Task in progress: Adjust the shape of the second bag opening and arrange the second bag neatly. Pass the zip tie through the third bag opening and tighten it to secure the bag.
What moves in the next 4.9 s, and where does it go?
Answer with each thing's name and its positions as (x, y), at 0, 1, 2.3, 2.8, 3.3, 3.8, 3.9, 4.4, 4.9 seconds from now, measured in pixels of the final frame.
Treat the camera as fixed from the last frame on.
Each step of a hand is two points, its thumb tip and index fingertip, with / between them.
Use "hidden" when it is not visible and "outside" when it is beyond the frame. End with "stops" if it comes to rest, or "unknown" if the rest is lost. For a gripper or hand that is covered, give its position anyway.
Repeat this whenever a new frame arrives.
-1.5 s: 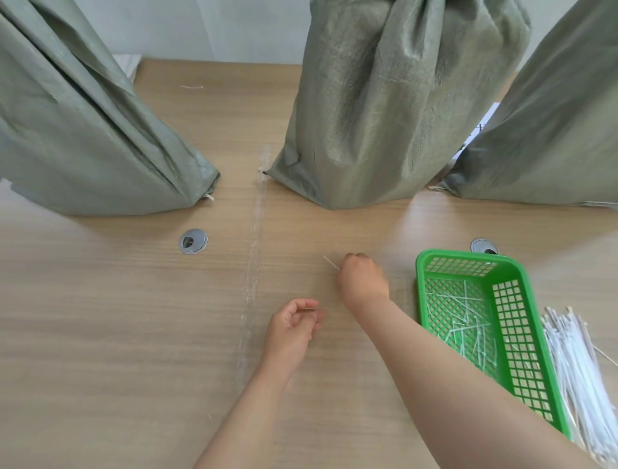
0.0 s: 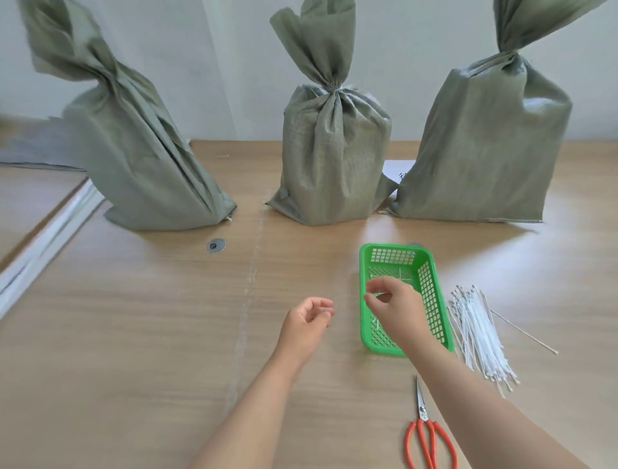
gray-green woven bag: (140, 150) (140, 150) (134, 140) (136, 195) (231, 328) (286, 384) (284, 382) (288, 398) (327, 382)
left hand: (325, 317)/(334, 310) (77, 199)/(74, 184) (22, 36)/(37, 43) outside (69, 115)/(89, 122) (231, 254)/(245, 231) (215, 269)/(238, 233) (295, 407)/(279, 290) (365, 313)/(351, 321)
right hand: (367, 297)/(366, 289) (110, 184)/(127, 161) (52, 37)/(45, 41) (11, 7)/(27, 25) (117, 141)/(140, 166) (152, 312)/(203, 243) (185, 277)/(195, 266) (257, 234)/(274, 286) (329, 269)/(319, 221)

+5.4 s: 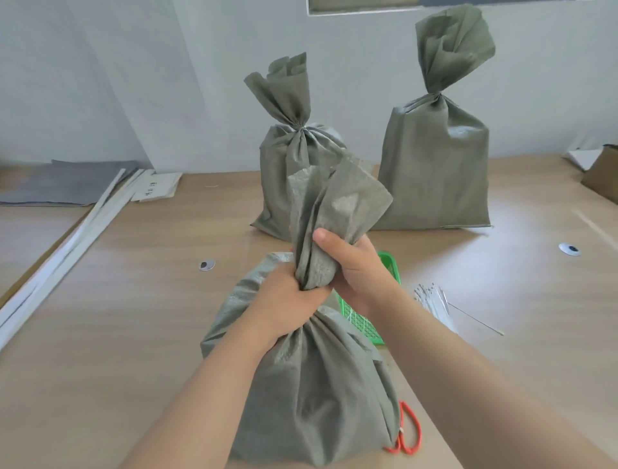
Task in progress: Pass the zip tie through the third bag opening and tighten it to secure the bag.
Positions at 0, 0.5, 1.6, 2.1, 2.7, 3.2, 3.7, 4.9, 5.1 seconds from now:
gray-green woven bag: (311, 358) (313, 343) (320, 320) (320, 332) (319, 349) (299, 358) (286, 352) (295, 349) (294, 349)
white zip tie: hidden hidden hidden hidden (398, 251) (343, 262) (274, 241) (317, 298) (320, 297)
left hand: (331, 282)/(324, 286) (352, 259)/(340, 260) (343, 261)/(339, 259) (343, 264)/(339, 261) (341, 275)/(330, 269) (319, 263)/(308, 287) (298, 249)/(305, 239) (313, 293)/(310, 264) (311, 301)/(308, 270)
right hand: (304, 234)/(301, 218) (413, 273)/(408, 264) (439, 350)/(433, 350) (437, 333)/(436, 338) (413, 273)/(416, 281) (350, 270)/(354, 277) (316, 288)/(309, 291) (309, 286)/(300, 278) (313, 278)/(306, 272)

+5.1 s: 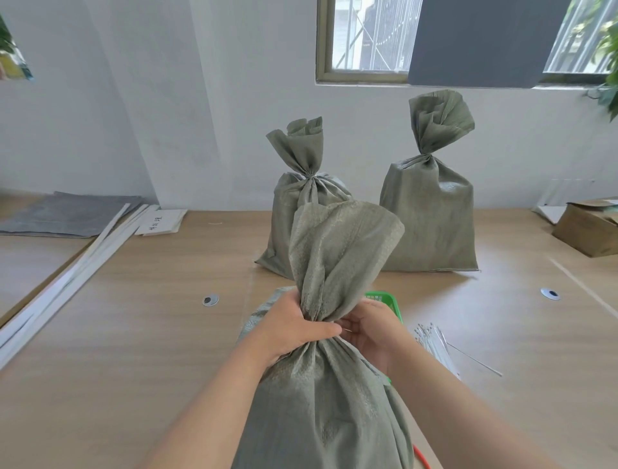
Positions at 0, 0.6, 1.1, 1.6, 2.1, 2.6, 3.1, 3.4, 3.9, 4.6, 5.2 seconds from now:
gray-green woven bag: (321, 379) (318, 374) (310, 369) (308, 370) (304, 372) (299, 378) (300, 382) (298, 381) (297, 376) (302, 370) (308, 368)
white zip tie: (343, 329) (358, 278) (343, 291) (332, 300) (330, 312) (321, 319) (320, 323) (321, 319) (319, 316) (301, 306) (317, 313)
left hand: (338, 332)/(333, 303) (335, 318)/(334, 308) (324, 305)/(320, 289) (325, 301)/(318, 289) (323, 308)/(307, 293) (318, 312)/(312, 288) (316, 312)/(314, 296) (291, 326)/(306, 309) (276, 307)/(290, 308) (296, 310)/(288, 305) (311, 315)/(314, 310)
right hand: (335, 311)/(329, 305) (322, 297)/(315, 295) (337, 293)/(332, 295) (333, 299)/(331, 299) (319, 324)/(320, 306) (305, 328)/(308, 310) (293, 329)/(312, 326) (293, 317)/(315, 320) (303, 314)/(324, 323) (300, 307)/(316, 317) (318, 316)/(312, 314)

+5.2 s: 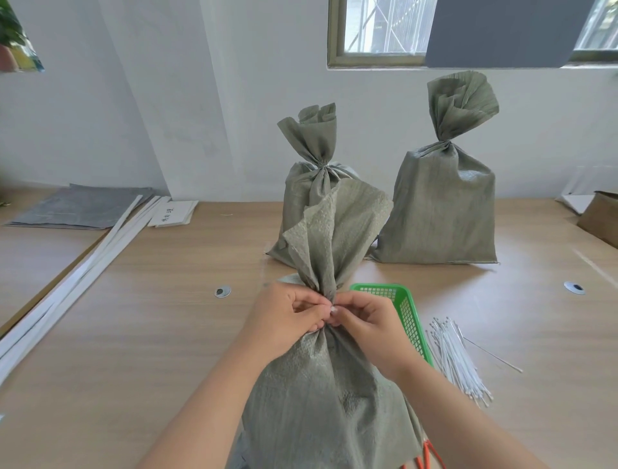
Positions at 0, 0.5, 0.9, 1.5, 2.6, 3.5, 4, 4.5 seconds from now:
gray-green woven bag: (323, 366) (324, 368) (324, 372) (321, 377) (319, 376) (325, 381) stops
left hand: (326, 311)/(329, 306) (325, 300)/(330, 308) (327, 301)/(331, 309) (329, 303)/(334, 312) (327, 301)/(334, 307) (332, 315)/(329, 323) stops
right hand: (334, 312)/(327, 309) (336, 306)/(332, 305) (336, 306)/(332, 304) (335, 304)/(330, 305) (324, 320)/(330, 306) (329, 326)/(332, 316) (332, 325)/(337, 317) (332, 325)/(337, 317)

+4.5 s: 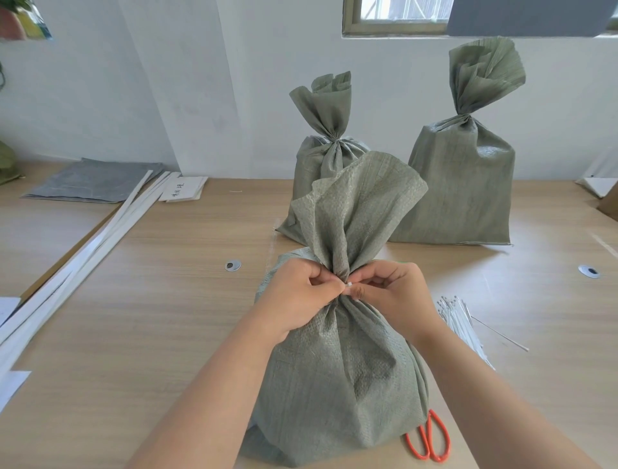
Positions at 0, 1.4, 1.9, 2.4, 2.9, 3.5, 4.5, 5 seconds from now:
left hand: (344, 282)/(345, 290) (345, 282)/(347, 290) (346, 287)/(347, 293) (352, 296)/(352, 294) (351, 291)/(351, 293) (341, 288)/(340, 287) (349, 301)/(348, 273) (337, 288)/(337, 278)
right hand: (344, 292)/(349, 284) (348, 294)/(348, 286) (350, 293)/(349, 294) (357, 294)/(358, 303) (355, 292)/(357, 302) (360, 290)/(358, 299) (351, 290)/(346, 294) (367, 282)/(361, 287)

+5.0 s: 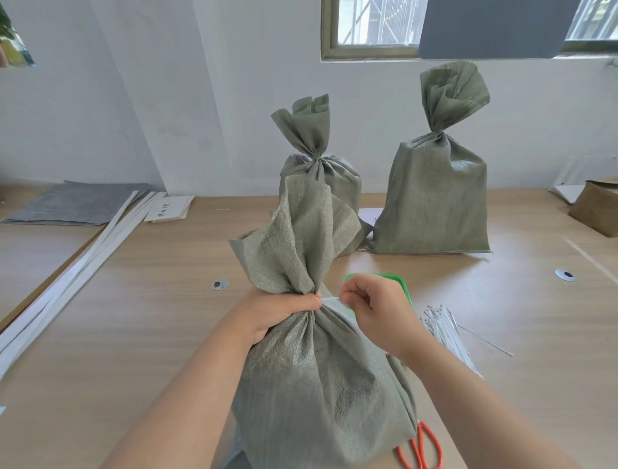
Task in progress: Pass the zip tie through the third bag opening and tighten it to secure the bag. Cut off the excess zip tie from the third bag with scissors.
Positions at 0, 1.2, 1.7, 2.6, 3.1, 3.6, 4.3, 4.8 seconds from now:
white zip tie: (328, 299) (314, 296) (318, 293) (323, 298) (329, 286) stops
red-handled scissors: (419, 434) (419, 434) (419, 434) (419, 434) (419, 434) (414, 444) (425, 433) (439, 349)
left hand: (320, 304)/(320, 294) (315, 300)/(316, 293) (325, 302)/(326, 290) (320, 303)/(322, 296) (321, 296)/(318, 292) stops
right hand: (349, 297)/(343, 302) (320, 299)/(328, 301) (318, 293)/(344, 310) (326, 288)/(347, 309) (397, 342)/(394, 351) (416, 437)/(422, 438) (422, 433)/(436, 433) (429, 352)/(432, 349)

